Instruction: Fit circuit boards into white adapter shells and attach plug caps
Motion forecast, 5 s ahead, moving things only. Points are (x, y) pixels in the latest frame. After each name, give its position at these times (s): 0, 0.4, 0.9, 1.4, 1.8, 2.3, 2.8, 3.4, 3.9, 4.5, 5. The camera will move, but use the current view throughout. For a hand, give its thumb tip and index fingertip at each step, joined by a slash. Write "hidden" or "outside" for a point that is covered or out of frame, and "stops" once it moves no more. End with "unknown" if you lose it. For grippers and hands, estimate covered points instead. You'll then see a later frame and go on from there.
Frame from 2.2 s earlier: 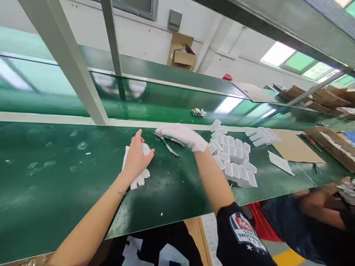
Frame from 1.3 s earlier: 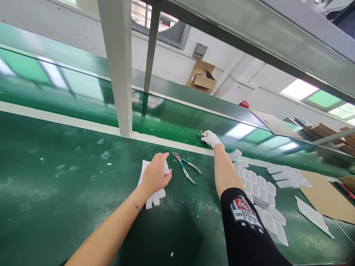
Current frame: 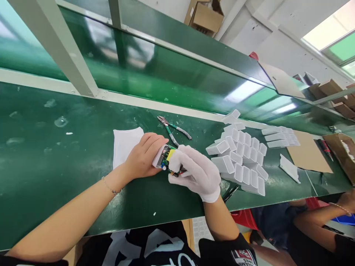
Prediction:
white adapter shell: (159, 156) (159, 154) (159, 155) (155, 148) (156, 153) (159, 155) (158, 158) (158, 158) stops
circuit board with wired plug cap: (170, 159) (169, 159) (168, 159) (178, 152) (174, 156) (174, 162) (168, 162) (166, 161) stops
left hand: (166, 162)/(171, 142) (163, 159)/(170, 141) (164, 161)/(170, 142) (165, 160)/(163, 136) (168, 166)/(167, 140) (169, 168)/(169, 142) (166, 168)/(170, 145) (167, 166)/(170, 145) (168, 168)/(172, 145) (167, 165)/(170, 146) (168, 165)/(171, 149)
right hand: (171, 169)/(173, 167) (170, 168)/(172, 168) (167, 167)/(170, 166) (176, 164)/(187, 144) (177, 169)/(184, 147) (176, 173)/(178, 164) (171, 171)/(174, 175) (166, 170)/(169, 172) stops

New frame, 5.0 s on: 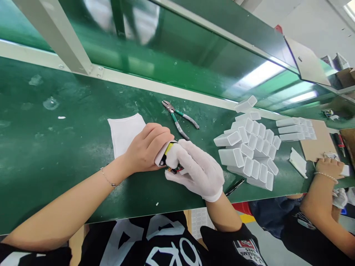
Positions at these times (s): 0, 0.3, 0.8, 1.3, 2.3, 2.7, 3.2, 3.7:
white adapter shell: (163, 153) (163, 152) (170, 161) (170, 162) (167, 161) (160, 169) (163, 160) (165, 152)
circuit board with wired plug cap: (169, 154) (170, 154) (172, 164) (173, 164) (169, 163) (164, 174) (165, 164) (165, 156)
left hand: (174, 158)/(177, 140) (174, 159)/(177, 141) (178, 174)/(181, 153) (176, 171)/(178, 153) (176, 173)/(177, 151) (158, 165)/(163, 155) unknown
right hand: (172, 161)/(173, 167) (190, 178)/(186, 130) (169, 163)/(163, 144) (177, 148)/(160, 140) (178, 147)/(161, 136) (163, 167)/(169, 164) unknown

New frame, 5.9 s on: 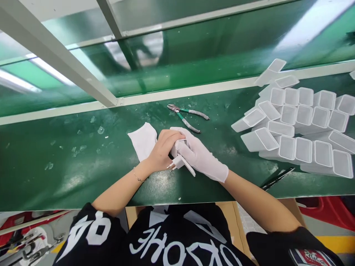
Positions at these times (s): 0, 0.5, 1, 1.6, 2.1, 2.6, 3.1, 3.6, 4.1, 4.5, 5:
white adapter shell: (179, 147) (177, 149) (178, 150) (176, 149) (177, 148) (179, 153) (166, 138) (159, 133) (162, 132) (163, 136) (158, 128)
circuit board with wired plug cap: (180, 149) (178, 151) (178, 151) (177, 149) (179, 148) (179, 153) hidden hidden hidden hidden (160, 128)
left hand: (186, 157)/(187, 140) (189, 160)/(183, 138) (188, 157)/(183, 139) (190, 163)/(182, 139) (186, 153)/(182, 138) (188, 160)/(185, 143) (157, 142)/(172, 128) (140, 124)/(167, 125) (143, 124)/(168, 123) (158, 125)/(166, 127) (161, 133)/(162, 118)

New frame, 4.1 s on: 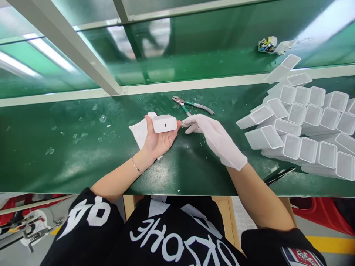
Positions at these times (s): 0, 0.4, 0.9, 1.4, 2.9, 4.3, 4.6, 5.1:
white adapter shell: (165, 123) (166, 127) (161, 120) (156, 115) (140, 180) (111, 164) (113, 159) (120, 159)
circuit board with wired plug cap: hidden hidden (163, 120) (158, 115) (146, 182) hidden hidden (135, 155)
circuit board with wired plug cap: (268, 45) (268, 45) (268, 45) (268, 45) (268, 45) (170, 93) (182, 104) (182, 106)
green-handled cutting pliers: (189, 106) (189, 106) (187, 109) (180, 123) (176, 205) (210, 147) stops
left hand: (146, 114)/(172, 115) (162, 114)/(170, 118) (163, 124)/(166, 110) (157, 120)/(157, 102) (131, 178)/(143, 178) (110, 162)/(114, 152) (109, 155)/(109, 148) (112, 165)/(127, 147)
right hand: (196, 116)/(184, 127) (202, 114)/(190, 123) (191, 119)/(192, 124) (189, 126)/(199, 140) (189, 212)/(193, 230) (171, 93)/(177, 90) (159, 135)/(161, 124) (138, 167)/(140, 158)

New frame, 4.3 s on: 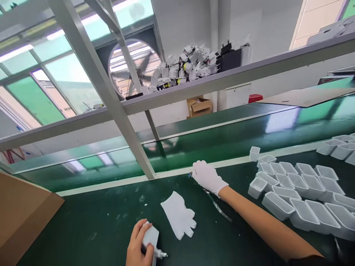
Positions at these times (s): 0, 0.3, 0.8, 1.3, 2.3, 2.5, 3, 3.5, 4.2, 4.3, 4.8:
white adapter shell: (150, 242) (156, 231) (164, 227) (138, 223) (128, 212) (124, 210) (173, 190) (169, 188) (171, 188) (172, 188) (158, 192)
circuit board with wired plug cap: hidden hidden (174, 226) hidden hidden hidden (173, 192) (174, 190) (177, 191) (178, 192) (174, 196)
circuit board with wired plug cap: (191, 174) (202, 180) stops
green-handled cutting pliers: (214, 202) (214, 202) (214, 202) (214, 202) (214, 202) (214, 202) (211, 200) (193, 195) (193, 196) (193, 196) (193, 200)
left hand: (150, 239)/(153, 227) (154, 225)/(153, 219) (162, 228)/(167, 218) (139, 223)/(133, 219) (126, 216)/(123, 210) (127, 209)/(123, 205) (167, 185)/(173, 191) (165, 183)/(167, 187) (169, 183)/(167, 189) (171, 184)/(168, 189) (153, 182)/(152, 187)
right hand: (192, 174)/(196, 172) (191, 205)/(190, 196) (177, 242)/(176, 235) (176, 263)/(187, 256) (184, 227)/(190, 234) (202, 195)/(203, 203) (217, 210)/(222, 213) (197, 207)/(205, 217) (198, 208)/(207, 215) (199, 206)/(206, 215) (200, 213)/(210, 219)

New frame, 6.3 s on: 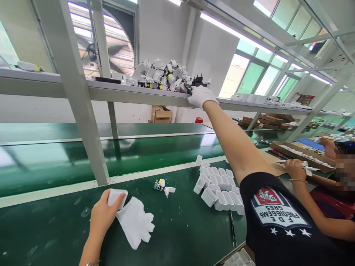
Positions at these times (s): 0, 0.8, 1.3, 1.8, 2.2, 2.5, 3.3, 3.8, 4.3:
white adapter shell: (116, 198) (117, 199) (118, 199) (107, 195) (125, 195) (143, 191) (150, 195) stops
circuit board with wired plug cap: (160, 185) (160, 185) (160, 185) (160, 185) (161, 185) (163, 181) (158, 197) stops
green-handled cutting pliers: (193, 89) (201, 88) (201, 76) (132, 189) (130, 195) stops
left hand: (121, 193)/(116, 194) (121, 194)/(116, 196) (123, 194)/(117, 195) (105, 192)/(102, 190) (124, 188)/(121, 191) (141, 184)/(141, 187) (148, 187)/(149, 188) stops
right hand: (189, 97)/(193, 95) (197, 92)/(198, 94) (201, 84)/(200, 90) (140, 199)/(139, 203) (159, 191)/(161, 183) (163, 188)/(164, 177) (162, 204)/(158, 188) (163, 205)/(157, 190) (162, 204)/(158, 195)

